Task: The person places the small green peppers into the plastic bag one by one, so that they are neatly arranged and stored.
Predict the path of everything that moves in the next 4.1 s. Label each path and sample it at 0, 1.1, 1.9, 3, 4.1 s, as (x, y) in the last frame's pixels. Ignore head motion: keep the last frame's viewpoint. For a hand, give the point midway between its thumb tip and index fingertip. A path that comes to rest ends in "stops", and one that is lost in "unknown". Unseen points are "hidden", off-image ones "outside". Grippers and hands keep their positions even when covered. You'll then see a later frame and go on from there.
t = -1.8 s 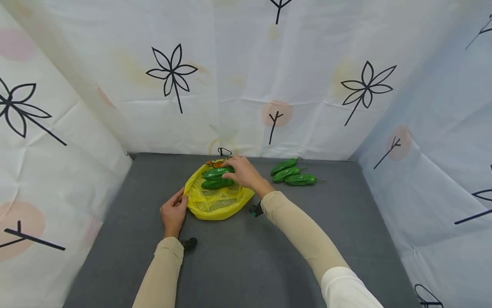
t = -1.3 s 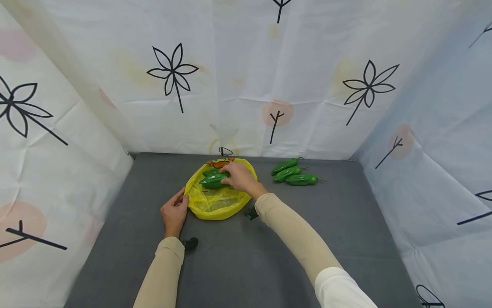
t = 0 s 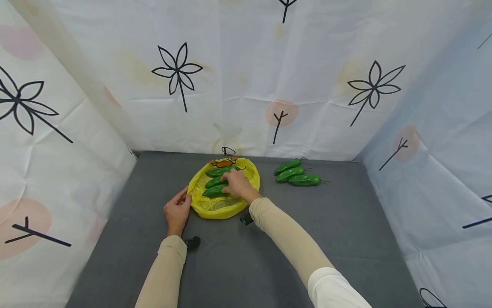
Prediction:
right hand: (219, 187) (225, 171) unknown

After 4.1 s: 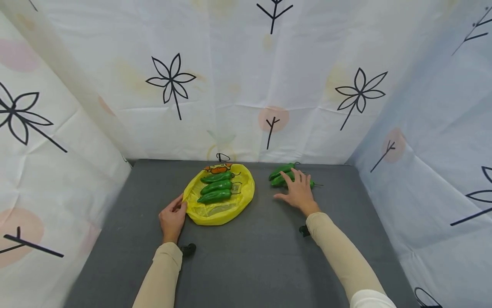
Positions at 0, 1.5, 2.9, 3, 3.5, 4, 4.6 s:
small green pepper: (301, 184) (296, 187) (291, 187) (289, 186) (282, 181) (276, 179) (267, 176)

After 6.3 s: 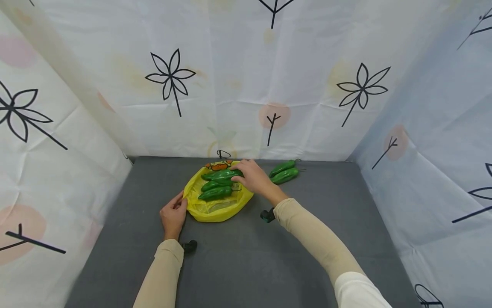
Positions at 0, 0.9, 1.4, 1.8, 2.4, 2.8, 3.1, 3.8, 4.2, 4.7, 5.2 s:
small green pepper: (228, 176) (213, 189) (211, 196) (213, 197) (213, 200) (214, 206) stops
right hand: (229, 175) (214, 189) (212, 195) (213, 197) (213, 198) (212, 197) (212, 191) (218, 183) (223, 181) (237, 178) (249, 174)

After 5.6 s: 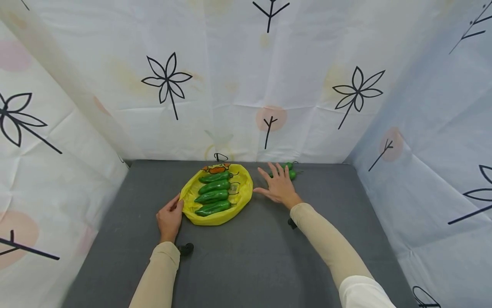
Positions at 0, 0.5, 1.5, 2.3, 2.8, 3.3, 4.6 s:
small green pepper: (282, 178) (282, 178) (280, 180) (278, 185) (276, 187) (274, 184) (247, 168)
right hand: (256, 179) (268, 180) (280, 181) (279, 185) (276, 187) (274, 183) (250, 166)

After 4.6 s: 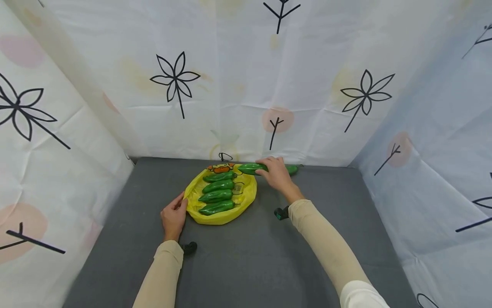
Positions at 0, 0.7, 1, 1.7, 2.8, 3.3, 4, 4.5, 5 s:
small green pepper: (253, 169) (239, 169) (232, 169) (219, 176) stops
right hand: (255, 167) (239, 167) (233, 168) (223, 173) (219, 176) (218, 176) (225, 164) (240, 161) (255, 162)

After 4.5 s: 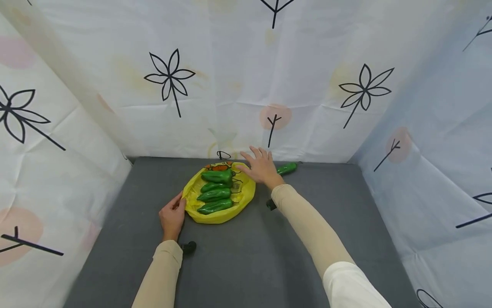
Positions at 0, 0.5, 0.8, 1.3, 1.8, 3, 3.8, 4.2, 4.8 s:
small green pepper: (286, 169) (286, 169) (286, 169) (286, 169) (283, 170) (280, 179) (276, 181) (273, 176) (265, 171)
right hand: (238, 159) (253, 160) (261, 164) (272, 169) (280, 170) (281, 179) (277, 182) (273, 176) (266, 171)

